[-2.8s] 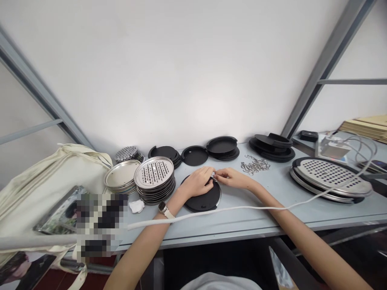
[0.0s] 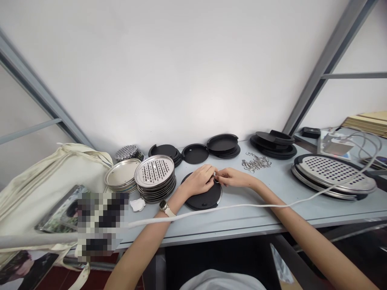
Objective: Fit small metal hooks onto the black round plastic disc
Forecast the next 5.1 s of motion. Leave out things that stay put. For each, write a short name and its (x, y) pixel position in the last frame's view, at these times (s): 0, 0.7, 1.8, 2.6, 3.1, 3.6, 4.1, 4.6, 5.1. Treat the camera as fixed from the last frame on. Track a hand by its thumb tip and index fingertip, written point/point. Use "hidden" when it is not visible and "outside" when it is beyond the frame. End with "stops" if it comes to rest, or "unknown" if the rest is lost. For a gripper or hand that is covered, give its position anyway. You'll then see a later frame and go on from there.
right hand: (215, 178)/(224, 186) (219, 179)/(222, 185) (215, 173)/(221, 179) (216, 175)/(221, 180) stops

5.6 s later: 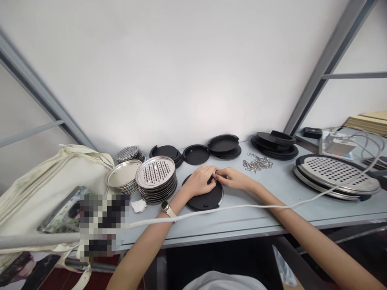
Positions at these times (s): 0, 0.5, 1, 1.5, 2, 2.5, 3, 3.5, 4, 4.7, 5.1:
left hand: (213, 180)/(218, 174) (213, 179)/(219, 173) (211, 175)/(216, 168) (212, 172)/(216, 171) (213, 173)/(219, 172) (212, 172)/(218, 171) (211, 169)/(212, 168) (210, 171)/(211, 172) (208, 174)/(215, 167) (211, 175)/(216, 171) (215, 181)/(218, 173)
right hand: (214, 177)/(223, 183) (217, 179)/(225, 182) (216, 173)/(215, 176) (214, 176)/(216, 175) (214, 175)/(213, 174) (216, 175)/(208, 168) (216, 171)/(217, 175) (216, 175)/(223, 181) (215, 176)/(223, 182) stops

